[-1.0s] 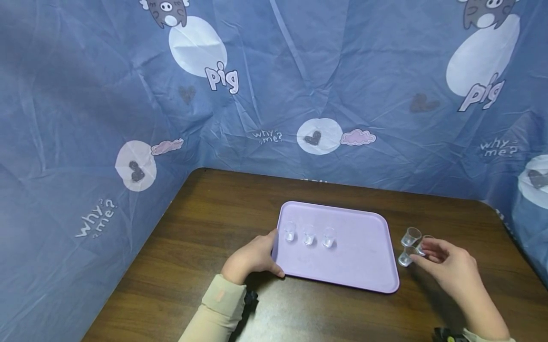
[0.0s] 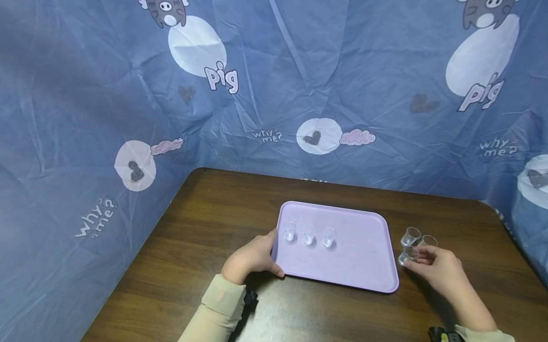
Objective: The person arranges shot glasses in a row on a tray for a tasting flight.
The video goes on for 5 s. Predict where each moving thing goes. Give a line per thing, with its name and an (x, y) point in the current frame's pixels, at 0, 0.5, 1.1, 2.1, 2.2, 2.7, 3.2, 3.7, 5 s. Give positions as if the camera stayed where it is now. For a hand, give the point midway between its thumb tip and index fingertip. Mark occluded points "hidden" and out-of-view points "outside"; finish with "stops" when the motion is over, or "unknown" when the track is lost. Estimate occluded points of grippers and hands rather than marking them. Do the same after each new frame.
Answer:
clear shot glass: (408, 256) (407, 256) (407, 255) (390, 247) (386, 246) (369, 244) (353, 242) stops
right hand: (400, 254) (399, 254) (399, 253) (379, 245) (376, 244) (360, 242) (347, 241) (342, 241) (352, 238)

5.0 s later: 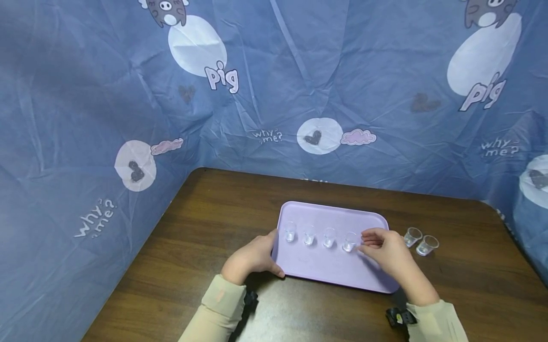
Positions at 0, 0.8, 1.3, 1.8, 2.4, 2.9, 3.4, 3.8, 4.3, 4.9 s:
right hand: (353, 238) (375, 228) (386, 229) (395, 229) (409, 229) (418, 231) (421, 235) (421, 238) (420, 242) (417, 244)

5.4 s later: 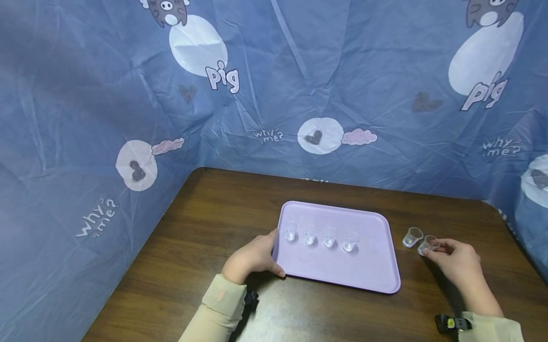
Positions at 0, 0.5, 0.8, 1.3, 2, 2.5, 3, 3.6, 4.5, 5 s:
clear shot glass: (427, 246) (430, 244) (426, 242) (414, 243) (391, 244) (376, 245) (370, 245) stops
right hand: (418, 243) (420, 243) (417, 241) (405, 240) (381, 240) (366, 243) (362, 244) (363, 245) (386, 235) (403, 231)

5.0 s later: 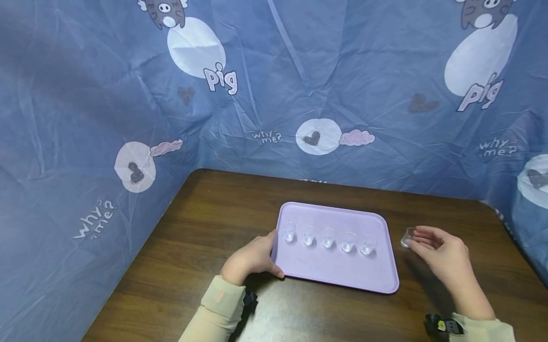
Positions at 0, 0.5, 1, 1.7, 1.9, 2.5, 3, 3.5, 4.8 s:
clear shot glass: (408, 238) (408, 238) (408, 238) (410, 238) (409, 237) (409, 238) (409, 239) (404, 237) (385, 248)
right hand: (401, 231) (412, 225) (409, 228) (401, 236) (400, 236) (399, 237) (399, 237) (393, 235) (375, 247)

